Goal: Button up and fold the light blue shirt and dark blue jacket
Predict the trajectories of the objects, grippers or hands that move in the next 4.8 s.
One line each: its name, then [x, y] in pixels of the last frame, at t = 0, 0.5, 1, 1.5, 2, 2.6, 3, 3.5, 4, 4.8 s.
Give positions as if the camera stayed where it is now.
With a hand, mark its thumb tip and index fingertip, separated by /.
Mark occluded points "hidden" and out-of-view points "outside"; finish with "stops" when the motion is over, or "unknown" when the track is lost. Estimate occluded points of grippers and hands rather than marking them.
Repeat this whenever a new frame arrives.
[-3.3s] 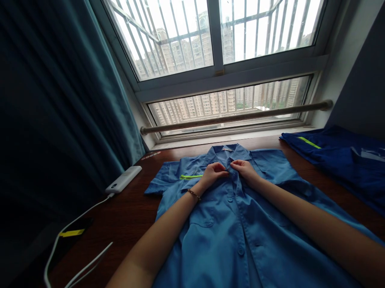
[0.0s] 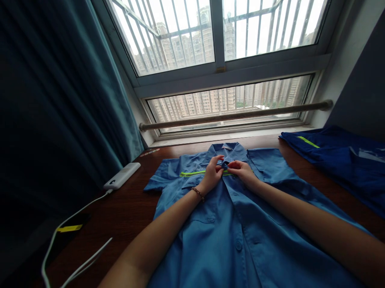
light blue short-sleeved shirt: [241, 218] [240, 218] [241, 218] [241, 218] [241, 218] [240, 218] [237, 211] [237, 203] [236, 200] [234, 200]
left hand: [223, 171]/[225, 159] [226, 170]/[224, 165] [226, 170]/[226, 168] [225, 170]/[230, 167] [227, 174]/[231, 172] [226, 172]/[229, 166] [223, 165]/[223, 157] [229, 178]/[227, 176] [228, 177]/[225, 174] [228, 173]/[224, 172]
right hand: [227, 169]/[229, 167] [226, 172]/[229, 167] [227, 173]/[233, 166] [228, 170]/[235, 165] [227, 171]/[234, 166] [226, 179]/[228, 174] [231, 181]/[232, 184] [230, 164]/[229, 165] [231, 175]/[228, 171] [229, 170]/[229, 169]

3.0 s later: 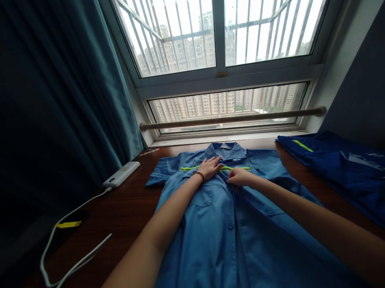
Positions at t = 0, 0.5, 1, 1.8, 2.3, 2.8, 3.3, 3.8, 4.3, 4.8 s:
light blue short-sleeved shirt: [235, 210] [234, 202] [233, 198] stops
left hand: [221, 165]/[222, 157] [227, 178]/[225, 176] [226, 176]/[223, 174] [226, 173]/[222, 172] [227, 175]/[223, 173] [226, 177]/[223, 174] [226, 178]/[223, 174] [222, 172]/[217, 167] [223, 174]/[224, 168] [224, 174]/[225, 173]
right hand: [229, 181]/[230, 183] [229, 164]/[228, 165] [229, 175]/[226, 171] [227, 170]/[227, 170] [227, 168]/[228, 169] [227, 169]/[227, 168] [225, 174]/[225, 172] stops

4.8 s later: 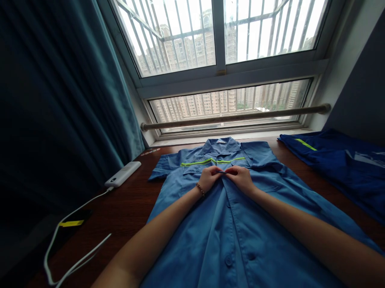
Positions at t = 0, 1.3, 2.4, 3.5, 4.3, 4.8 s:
left hand: [224, 174]/[225, 173] [227, 175]/[223, 173] [224, 173]/[222, 171] [225, 171]/[223, 172] [220, 172]/[213, 169] [222, 176]/[217, 165]

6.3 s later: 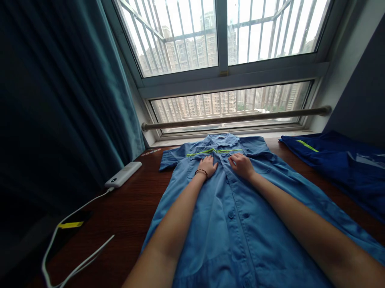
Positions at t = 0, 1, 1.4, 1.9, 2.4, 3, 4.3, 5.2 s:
light blue short-sleeved shirt: [232, 187] [242, 192] [244, 193] [244, 193] [245, 193] [243, 193] [242, 192] [238, 191]
left hand: [218, 163]/[214, 157] [234, 181]/[234, 179] [233, 189]/[233, 184] [233, 173]/[230, 171] [232, 176]/[231, 172] [234, 177]/[232, 175] [232, 168]/[233, 170] [228, 179]/[220, 167]
right hand: [229, 159]/[228, 161] [241, 174]/[240, 171] [243, 171]/[242, 170] [244, 176]/[240, 168] [241, 168]/[238, 163] [235, 171]/[235, 166] [236, 172]/[239, 170] [237, 181]/[238, 172]

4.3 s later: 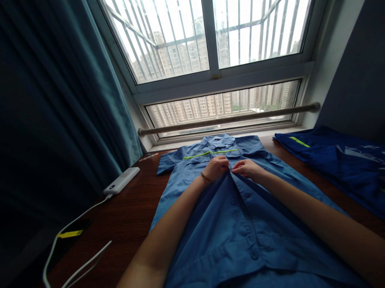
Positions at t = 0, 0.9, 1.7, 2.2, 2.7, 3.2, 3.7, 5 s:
light blue short-sleeved shirt: [238, 190] [235, 190] [234, 184] [234, 186] [236, 187] [232, 189] stops
left hand: [227, 167]/[228, 170] [224, 179]/[217, 168] [220, 163]/[223, 162] [231, 196]/[230, 192] [232, 195]/[230, 194] [234, 197]/[228, 193] [234, 199]/[228, 194] [233, 200]/[231, 192]
right hand: [231, 172]/[234, 170] [233, 180]/[234, 171] [234, 168]/[237, 169] [242, 191]/[245, 188] [239, 182]/[243, 187] [234, 187]/[235, 191] [234, 186]/[234, 189] [232, 193]/[228, 194]

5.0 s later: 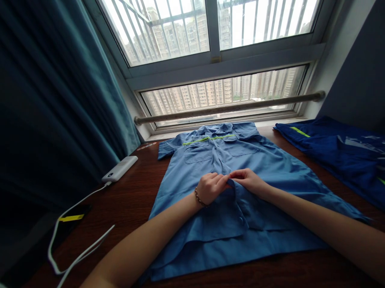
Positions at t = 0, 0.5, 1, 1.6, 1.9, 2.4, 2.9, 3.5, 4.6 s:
light blue short-sleeved shirt: [230, 178] [230, 178] [227, 178] [228, 177] [228, 177] [227, 177] [228, 175] [225, 170] [229, 171]
left hand: [231, 187]/[229, 179] [230, 189]/[232, 181] [229, 190]/[222, 189] [225, 185]/[222, 187] [224, 185]/[224, 184] [226, 184]/[222, 186] [224, 186]/[223, 181] [210, 174]/[203, 164] [245, 217]/[239, 209]
right hand: [230, 181]/[226, 181] [231, 182]/[229, 183] [229, 184]/[226, 186] [230, 182]/[225, 178] [230, 181]/[229, 179] [231, 179]/[227, 179] [232, 177]/[226, 176] [242, 169]/[238, 160] [241, 171]/[239, 170]

